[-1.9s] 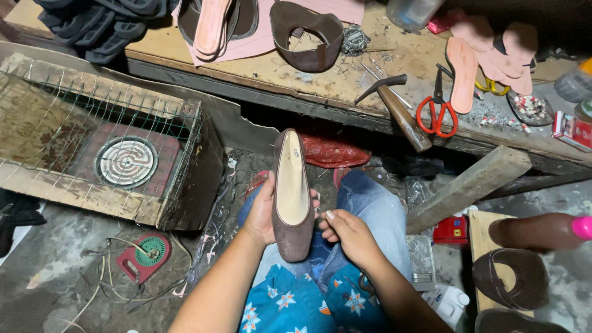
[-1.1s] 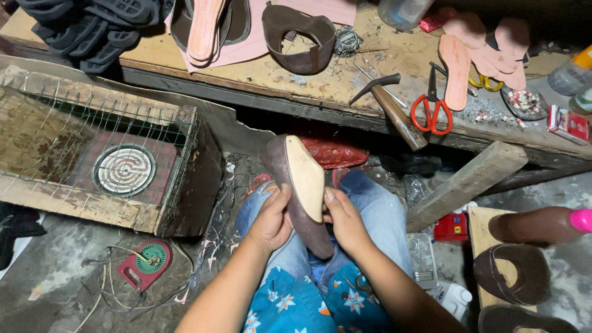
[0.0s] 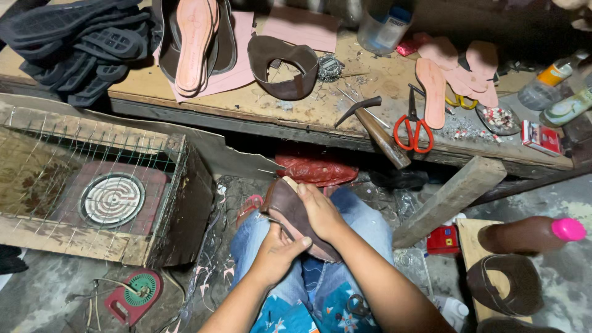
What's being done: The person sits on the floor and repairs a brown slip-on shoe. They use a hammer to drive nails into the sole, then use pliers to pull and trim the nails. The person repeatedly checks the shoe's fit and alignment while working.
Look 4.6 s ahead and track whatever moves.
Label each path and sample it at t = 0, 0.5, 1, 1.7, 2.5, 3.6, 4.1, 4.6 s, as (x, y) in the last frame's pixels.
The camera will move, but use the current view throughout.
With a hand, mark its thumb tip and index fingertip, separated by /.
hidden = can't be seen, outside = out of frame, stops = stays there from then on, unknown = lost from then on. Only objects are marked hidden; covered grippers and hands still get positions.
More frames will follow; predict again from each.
brown slip-on shoe on a wooden last: (296, 217) (307, 216) (277, 220) (279, 226) (290, 220) (294, 267) (300, 249) (274, 281)
left hand: (309, 240)/(295, 207) (313, 237)/(300, 205) (256, 203)/(289, 206) (251, 213)/(292, 207) (296, 224)/(287, 199) (299, 266)/(296, 244) (307, 266)/(285, 243) (266, 273)/(279, 234)
right hand: (303, 187)/(300, 186) (324, 171)/(304, 187) (324, 198)/(303, 214) (303, 213)/(287, 220) (311, 200)/(309, 217) (279, 230)/(276, 212) (307, 240)/(304, 201) (287, 278)/(274, 253)

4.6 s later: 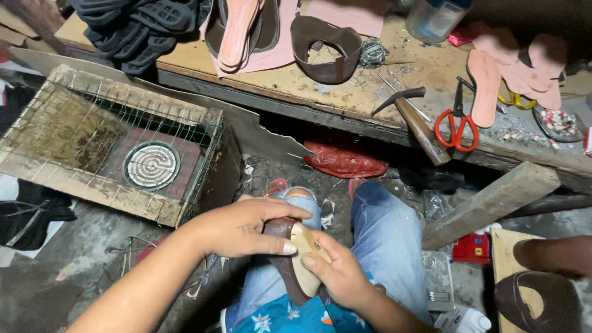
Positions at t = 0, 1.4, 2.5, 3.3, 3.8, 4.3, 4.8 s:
brown slip-on shoe on a wooden last: (296, 257) (316, 239) (277, 186) (289, 193) (288, 196) (271, 201) (282, 184)
gray-handled metal pliers: hidden hidden (378, 289) (307, 251) (308, 249) (344, 200) (352, 108)
left hand: (290, 247)/(306, 213) (296, 182)/(307, 183) (256, 119)/(273, 136) (289, 149)/(296, 163) (287, 152)/(294, 166) (244, 153)/(267, 150) (276, 211)/(290, 175)
right hand: (308, 257)/(298, 232) (324, 212)/(329, 201) (384, 298)/(394, 278) (314, 238)/(277, 236) (298, 242)/(284, 231) (339, 195)/(324, 188) (347, 98)/(337, 98)

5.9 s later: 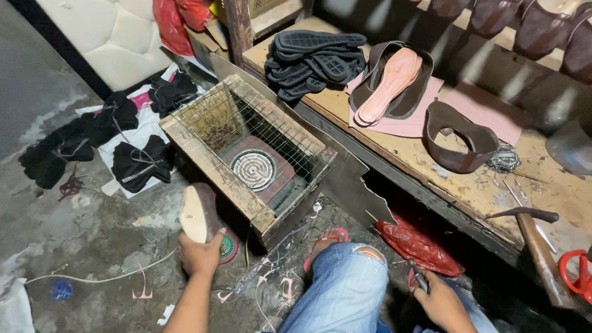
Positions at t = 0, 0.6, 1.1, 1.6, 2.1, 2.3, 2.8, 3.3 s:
brown slip-on shoe on a wooden last: (200, 217) (242, 177) (244, 176) (246, 176) (245, 176) (245, 177) (210, 239) (352, 238)
gray-handled metal pliers: (420, 278) (417, 279) (414, 279) (413, 273) (372, 223) (359, 229) (356, 240) (385, 269)
left hand: (227, 223)/(188, 226) (239, 190)/(220, 187) (241, 186)/(225, 178) (243, 187)/(222, 184) (243, 186)/(224, 178) (244, 189)/(224, 182) (216, 240)/(216, 233) (339, 260)/(357, 214)
right hand: (409, 283)/(415, 265) (408, 285)/(419, 269) (405, 287)/(419, 274) (403, 275)/(414, 258) (363, 234)/(377, 211) (353, 242)/(365, 218) (348, 249)/(363, 226) (363, 280)/(373, 249)

